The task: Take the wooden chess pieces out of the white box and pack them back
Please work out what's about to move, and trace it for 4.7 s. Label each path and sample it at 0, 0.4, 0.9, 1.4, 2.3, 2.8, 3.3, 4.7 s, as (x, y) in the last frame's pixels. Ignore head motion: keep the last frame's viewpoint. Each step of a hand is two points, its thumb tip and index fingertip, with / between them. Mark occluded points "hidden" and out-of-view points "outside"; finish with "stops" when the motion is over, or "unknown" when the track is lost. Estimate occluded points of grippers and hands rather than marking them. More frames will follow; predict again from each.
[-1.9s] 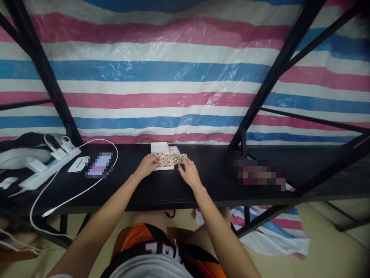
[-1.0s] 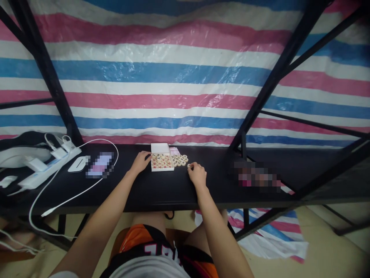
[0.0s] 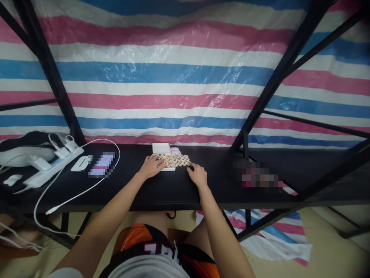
left hand: (165, 165)/(165, 162) (169, 168)/(172, 164) (170, 169)/(174, 161) (156, 159)/(158, 155) (158, 160)/(158, 158) stops
right hand: (188, 168)/(188, 163) (184, 164)/(185, 156) (179, 165)/(176, 163) (180, 171)/(177, 170) stops

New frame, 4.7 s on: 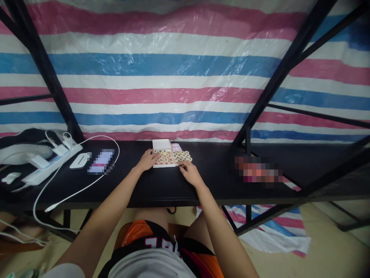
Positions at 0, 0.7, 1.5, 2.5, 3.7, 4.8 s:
round wooden chess piece, black character: hidden hidden (175, 170) (190, 164) (183, 163) hidden
left hand: (159, 155)/(160, 154) (159, 154)/(159, 153) (170, 174)/(174, 175) (156, 158)/(157, 156) stops
right hand: (181, 168)/(177, 165) (181, 168)/(177, 165) (176, 171)/(173, 169) (188, 167)/(188, 165) (183, 168)/(181, 164) (184, 167)/(183, 161)

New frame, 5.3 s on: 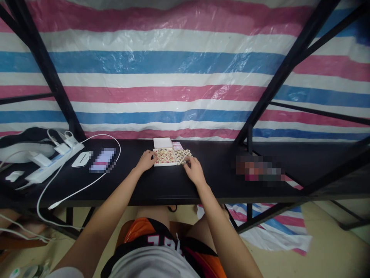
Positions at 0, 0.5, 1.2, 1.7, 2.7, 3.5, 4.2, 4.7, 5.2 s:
round wooden chess piece, black character: hidden hidden hidden hidden hidden (201, 160) (195, 161) stops
right hand: (185, 163)/(184, 158) (165, 149)/(164, 146) (170, 148)/(168, 145) (191, 162)/(191, 163) (158, 152)/(159, 151) (201, 159)/(202, 156) (196, 163)/(195, 161) stops

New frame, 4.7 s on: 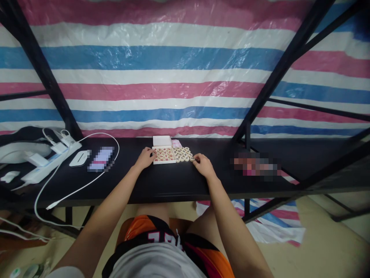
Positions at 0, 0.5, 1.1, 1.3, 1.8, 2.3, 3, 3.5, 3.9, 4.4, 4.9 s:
left hand: (156, 155)/(156, 153) (156, 155)/(156, 152) (158, 155)/(158, 154) (163, 158)/(162, 156) (165, 158)/(165, 156) (166, 158)/(165, 156) (153, 150)/(151, 151) (151, 147)/(150, 147) (152, 146)/(151, 152) (156, 156)/(155, 153) (161, 156)/(159, 155)

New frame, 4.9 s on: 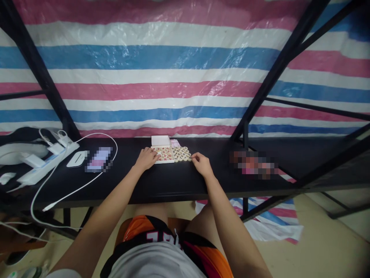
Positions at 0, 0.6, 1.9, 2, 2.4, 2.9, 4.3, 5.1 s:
left hand: (160, 155)/(158, 155) (161, 155)/(160, 156) (144, 146)/(144, 151) (145, 146)/(145, 151) (147, 147)/(147, 146) (162, 159)/(162, 158) (142, 148)/(141, 151) (161, 157)/(161, 157)

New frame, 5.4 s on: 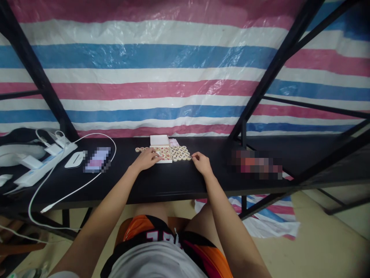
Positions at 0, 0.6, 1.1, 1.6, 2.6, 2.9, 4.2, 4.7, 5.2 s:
round wooden chess piece, red character: hidden hidden (152, 151) (136, 146) (133, 149) hidden (133, 150) stops
round wooden chess piece, red character: hidden hidden hidden hidden hidden hidden (154, 158) (146, 150) (146, 154)
left hand: (161, 158)/(160, 158) (161, 156)/(159, 159) (158, 152)/(157, 153) (137, 148)/(139, 143) (133, 149)/(137, 150) (140, 148)/(141, 147) (158, 159)/(156, 160) (149, 150)/(148, 151) (146, 152)/(146, 155)

